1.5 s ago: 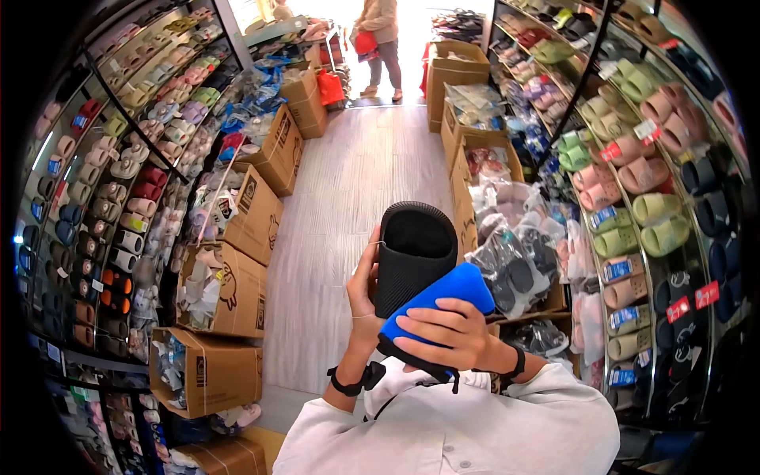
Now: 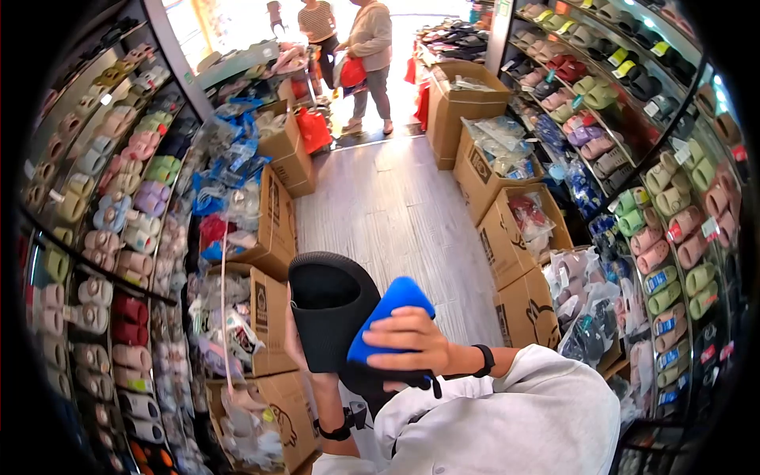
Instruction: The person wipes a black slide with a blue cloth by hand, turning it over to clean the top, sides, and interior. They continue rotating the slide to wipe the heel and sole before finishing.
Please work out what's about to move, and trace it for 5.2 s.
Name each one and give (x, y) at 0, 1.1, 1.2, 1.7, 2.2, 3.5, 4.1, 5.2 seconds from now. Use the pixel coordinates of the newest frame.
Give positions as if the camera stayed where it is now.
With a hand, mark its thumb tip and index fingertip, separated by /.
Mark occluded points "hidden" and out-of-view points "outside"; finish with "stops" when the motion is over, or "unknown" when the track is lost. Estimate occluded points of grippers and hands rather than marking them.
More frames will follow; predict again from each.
black slides (tied pair): (331, 316) (206, 270) (212, 270) (211, 280) (249, 304) (407, 422) (566, 436) outside
blue cloth: (392, 325) (203, 286) (199, 301) (207, 318) (246, 358) outside (581, 470) outside
left hand: (316, 321)/(291, 290) (188, 271)/(194, 242) (190, 268)/(200, 244) (191, 280)/(201, 249) (226, 299)/(236, 259) (384, 427)/(389, 379) (554, 446)/(585, 411) outside
right hand: (380, 381)/(369, 355) (191, 323)/(180, 301) (187, 337)/(176, 321) (197, 344)/(181, 335) (228, 377)/(211, 367) outside (552, 468)/(578, 458) outside

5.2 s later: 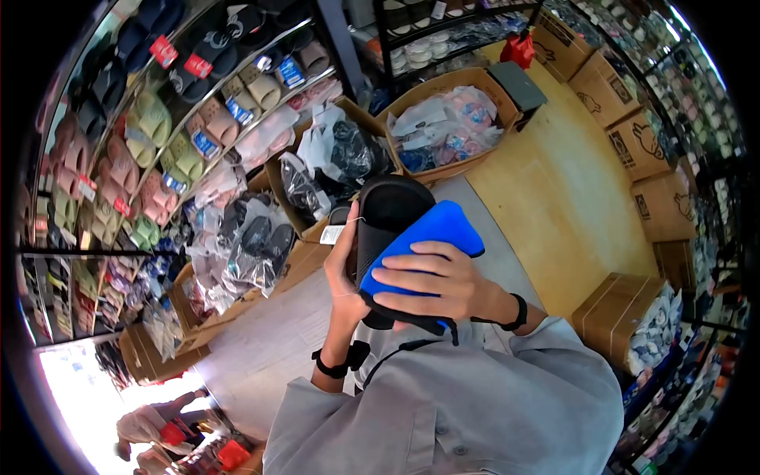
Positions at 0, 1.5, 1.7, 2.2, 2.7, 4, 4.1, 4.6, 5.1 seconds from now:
black slides (tied pair): (381, 233) (556, 72) (582, 73) (616, 75) (623, 53) (641, 40) (640, 39) (647, 39) (649, 37)
blue cloth: (422, 258) (576, 86) (606, 86) (629, 82) (631, 58) (655, 51) (658, 48) stops
left hand: (387, 258)/(351, 202) (549, 92)/(553, 54) (581, 90)/(579, 58) (612, 79)/(611, 59) (621, 56)/(618, 45) (640, 44)/(634, 26) (642, 44)/(634, 24) (646, 41)/(641, 23) (649, 38)/(640, 19)
right hand: (394, 320)/(379, 295) (551, 93)/(557, 70) (584, 88)/(592, 69) (616, 81)/(620, 69) (622, 57)/(622, 47) (650, 55)/(651, 44) (652, 51)/(653, 41) stops

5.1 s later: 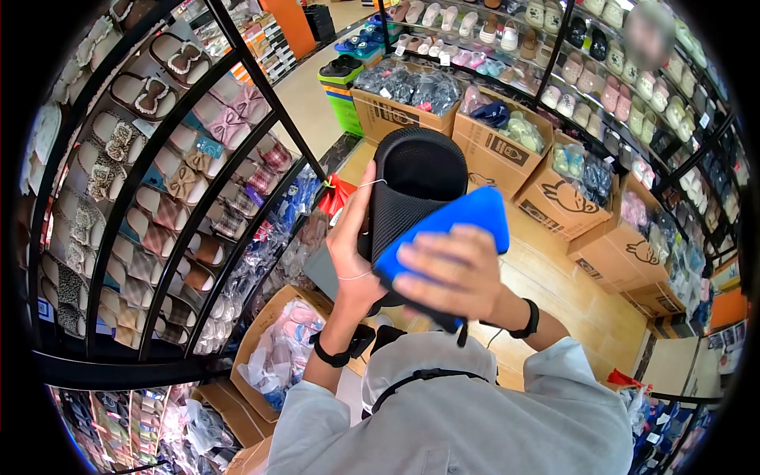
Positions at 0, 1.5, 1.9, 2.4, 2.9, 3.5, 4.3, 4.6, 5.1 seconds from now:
black slides (tied pair): (407, 203) (359, 203) (316, 199) (283, 190) (255, 205) (266, 235) (292, 271) (309, 279) (317, 317)
blue cloth: (444, 247) (410, 222) (351, 201) (294, 219) (266, 221) (276, 209) (305, 242) (337, 307) (344, 337)
left hand: (402, 218)/(359, 160) (370, 218)/(321, 169) (328, 212)/(285, 168) (285, 206)/(256, 173) (250, 220)/(242, 190) (279, 242)/(250, 199) (308, 279)/(274, 231) (323, 303)/(285, 261) (320, 333)/(282, 307)
right hand: (403, 300)/(397, 274) (376, 270)/(371, 234) (326, 253)/(314, 215) (279, 266)/(262, 240) (258, 271)/(236, 250) (269, 243)/(255, 212) (304, 285)/(279, 257) (341, 352)/(318, 348) (354, 374)/(322, 376)

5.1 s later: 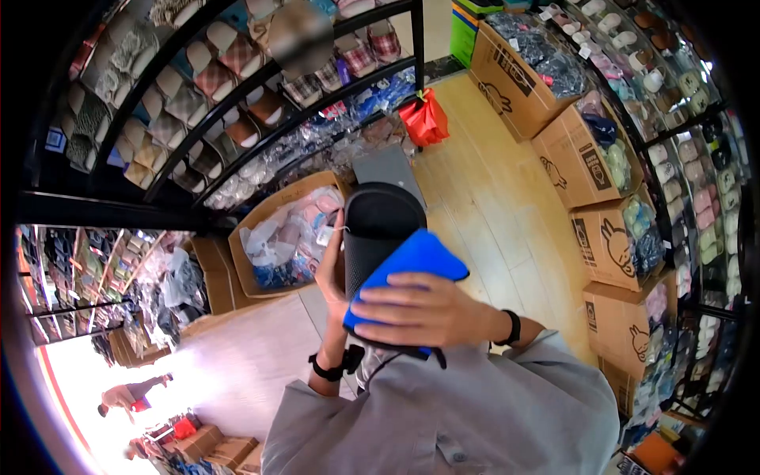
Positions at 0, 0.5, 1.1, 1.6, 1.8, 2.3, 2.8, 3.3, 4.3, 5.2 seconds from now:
black slides (tied pair): (378, 243) (405, 243) (418, 264) (417, 253) (404, 272) (408, 281) (429, 289) (419, 302) (400, 288) (413, 262)
blue cloth: (406, 287) (437, 275) (475, 263) (449, 283) (460, 270) (463, 281) (475, 301) (469, 303) (445, 310) (468, 276)
left hand: (376, 265)/(339, 212) (410, 288)/(370, 210) (437, 286)/(409, 209) (426, 292)/(397, 214) (415, 283)/(384, 220) (422, 294)/(388, 228) (442, 310)/(422, 232) (432, 316)/(409, 246) (414, 320)/(369, 246) (424, 282)/(387, 220)
right hand: (395, 330)/(364, 323) (407, 316)/(391, 299) (434, 294)/(435, 267) (414, 325)/(406, 303) (424, 302)/(421, 275) (425, 307)/(424, 281) (436, 338)/(438, 312) (436, 331)/(442, 304) (413, 350)/(402, 336) (431, 318)/(424, 292)

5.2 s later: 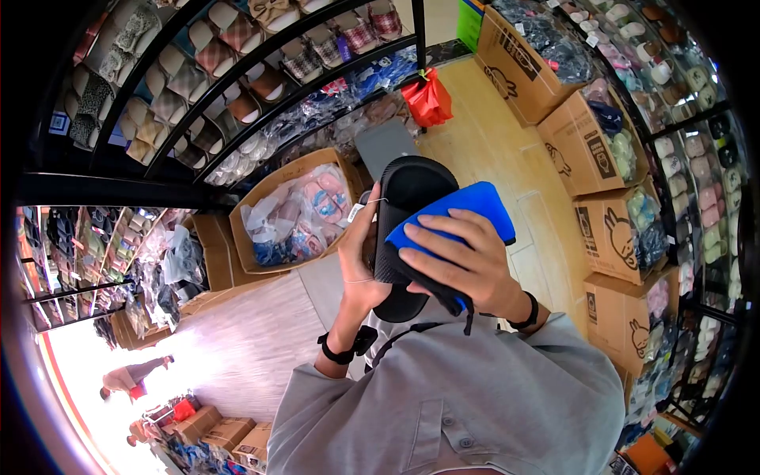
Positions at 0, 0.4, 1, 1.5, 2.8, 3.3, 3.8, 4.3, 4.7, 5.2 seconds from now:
black slides (tied pair): (399, 223) (430, 211) (408, 216) (407, 203) (254, 174) (223, 186) (233, 175) (243, 178) (244, 177) (225, 191)
blue cloth: (454, 236) (459, 249) (460, 221) (425, 245) (257, 182) (218, 184) (231, 198) (237, 214) (240, 217) (228, 194)
left hand: (410, 244)/(373, 180) (433, 236)/(406, 172) (423, 244)/(391, 173) (414, 235)/(379, 165) (257, 189)/(242, 150) (234, 214)/(217, 161) (238, 198)/(220, 151) (249, 203)/(230, 145) (240, 195)/(235, 144) (233, 204)/(214, 153)
right hand: (415, 281)/(405, 249) (427, 304)/(412, 285) (420, 268)/(411, 234) (397, 303)/(379, 275) (244, 225)/(230, 192) (214, 216)/(199, 191) (225, 240)/(208, 217) (228, 249)/(211, 228) (233, 253)/(212, 234) (223, 221)/(206, 196)

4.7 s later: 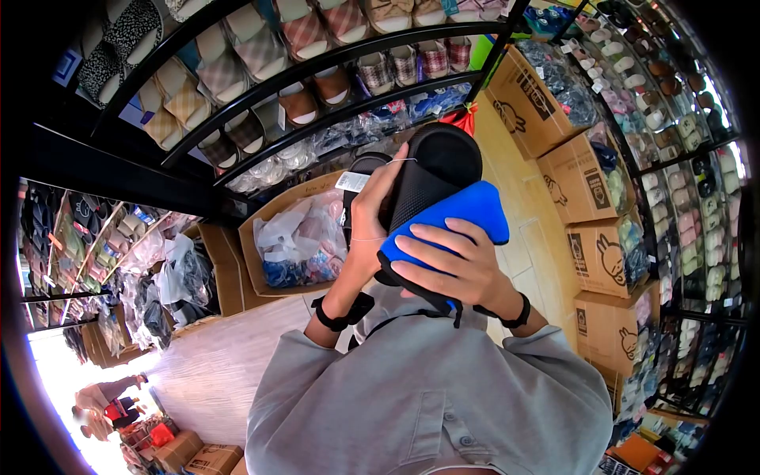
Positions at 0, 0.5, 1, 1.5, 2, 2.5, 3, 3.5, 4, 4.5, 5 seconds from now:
black slides (tied pair): (425, 190) (392, 201) (386, 203) (390, 206) (382, 209) (365, 221) (382, 214) (373, 223) (354, 228) (344, 227) (349, 231)
blue cloth: (445, 237) (448, 209) (426, 235) (412, 246) (427, 217) (420, 211) (418, 237) (402, 258) (378, 259) (376, 238) (394, 210)
left hand: (429, 211)/(399, 145) (405, 220)/(377, 148) (391, 234)/(365, 161) (390, 223)/(364, 166) (401, 244)/(376, 166) (381, 232)/(345, 173) (393, 243)/(362, 178) (369, 234)/(344, 185) (351, 232)/(320, 187) (344, 240)/(324, 195) (363, 240)/(326, 192)
right hand: (408, 282)/(399, 256) (409, 240)/(408, 206) (386, 277)/(377, 253) (381, 285)/(360, 273) (394, 253)/(385, 223) (385, 248)/(376, 215) (382, 273)/(371, 249) (374, 305)/(360, 286) (364, 302)/(338, 294) (365, 283)/(339, 268) (370, 256)/(353, 224)

